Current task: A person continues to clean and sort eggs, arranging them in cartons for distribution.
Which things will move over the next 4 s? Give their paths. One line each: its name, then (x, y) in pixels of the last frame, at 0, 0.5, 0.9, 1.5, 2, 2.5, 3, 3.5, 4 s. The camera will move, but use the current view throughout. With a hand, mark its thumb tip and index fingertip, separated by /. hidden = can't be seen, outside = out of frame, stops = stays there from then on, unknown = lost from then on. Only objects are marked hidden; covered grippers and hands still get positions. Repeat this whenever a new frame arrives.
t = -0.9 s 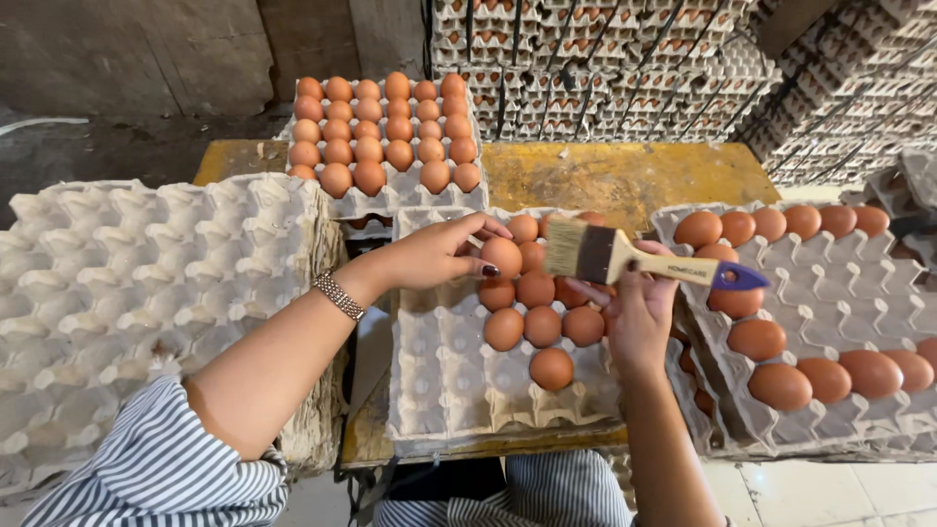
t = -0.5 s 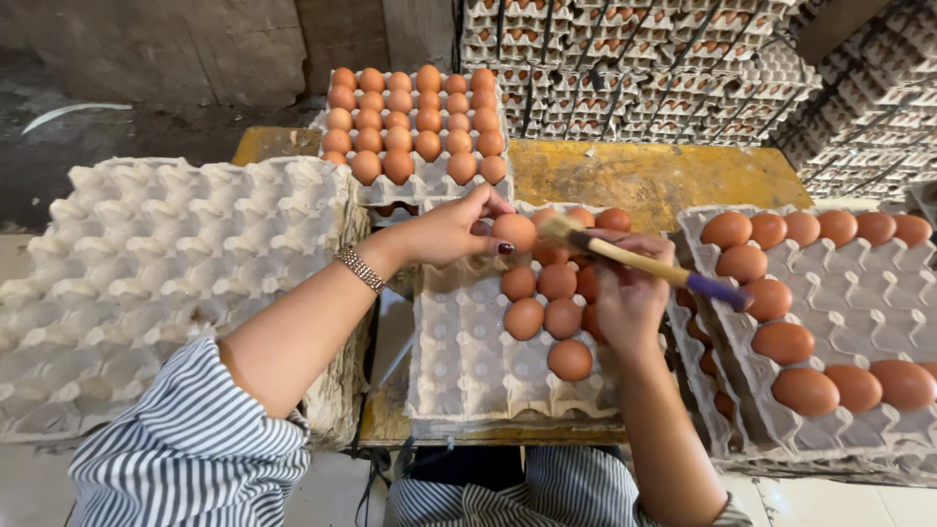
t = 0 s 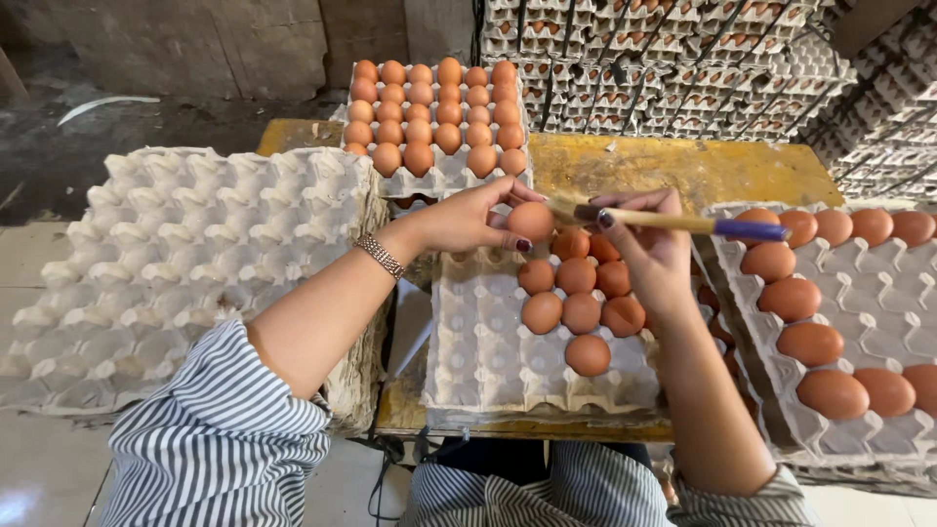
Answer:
paintbrush with purple-tipped handle: (659, 221) (664, 245) (657, 252) (660, 230) (599, 254) (523, 309) stops
light brown egg: (530, 222) (527, 227) (526, 225) (530, 221) (527, 208) (545, 195) (662, 231) outside outside
left hand: (532, 242)/(543, 195) (529, 244)/(535, 199) (528, 246)/(531, 207) (530, 242)/(537, 200) (535, 229)/(539, 187) (553, 237)/(557, 178) (552, 302)/(568, 231) (524, 312)/(547, 273) (533, 292)/(527, 269)
right hand: (602, 221)/(626, 215) (590, 239)/(634, 227) (583, 245)/(629, 233) (599, 225)/(638, 221) (577, 239)/(595, 226) (556, 281)/(539, 252) (653, 256)/(676, 205) outside outside

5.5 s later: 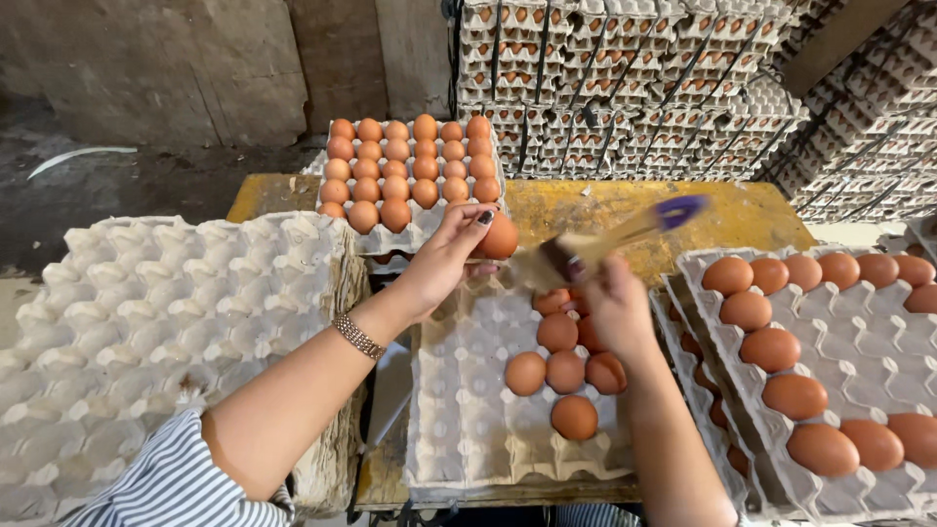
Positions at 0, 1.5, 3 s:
paintbrush with purple-tipped handle: (612, 239) (612, 290) (624, 287)
brown egg: (493, 236) (497, 252) (498, 275)
left hand: (487, 222)/(495, 211) (499, 268)/(499, 213) (506, 248)/(497, 276)

